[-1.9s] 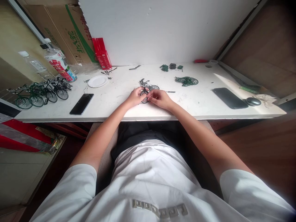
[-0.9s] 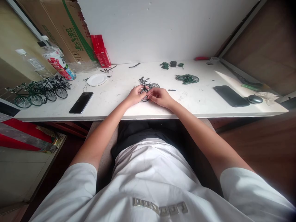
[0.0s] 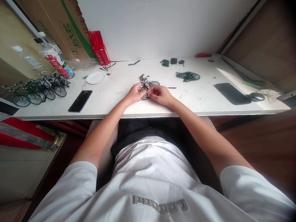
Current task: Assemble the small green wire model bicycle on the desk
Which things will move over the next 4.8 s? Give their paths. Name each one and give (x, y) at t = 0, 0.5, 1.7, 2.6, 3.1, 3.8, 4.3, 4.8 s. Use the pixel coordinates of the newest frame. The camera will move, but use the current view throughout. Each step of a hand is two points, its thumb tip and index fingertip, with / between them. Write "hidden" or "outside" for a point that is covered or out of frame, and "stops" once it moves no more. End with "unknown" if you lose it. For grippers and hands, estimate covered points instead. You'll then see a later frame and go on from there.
small green wire model bicycle: (144, 87) (144, 87) (144, 87) (143, 87) (145, 88) (146, 87) (146, 85) (134, 79)
left hand: (147, 91)/(149, 86) (147, 91)/(149, 86) (150, 94)/(149, 86) (148, 90)/(146, 83) (150, 91)/(149, 83) (148, 92)/(149, 84) (148, 89)/(147, 80) (140, 79)/(132, 74)
right hand: (147, 96)/(148, 94) (148, 96)/(148, 94) (148, 95)/(149, 95) (166, 77)/(168, 72) (150, 89)/(150, 90) (153, 87)/(152, 90) (156, 80)/(157, 81) (188, 58)/(188, 60)

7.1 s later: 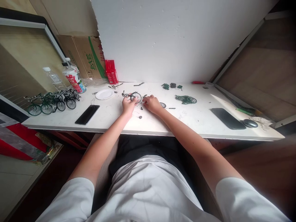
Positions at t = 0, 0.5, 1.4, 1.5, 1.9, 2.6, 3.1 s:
small green wire model bicycle: (133, 97) (134, 97) (137, 97) (137, 97) (138, 98) stops
left hand: (138, 97)/(132, 94) (138, 98)/(133, 94) (142, 100)/(137, 94) (142, 100)/(137, 94) (143, 101)/(138, 96) stops

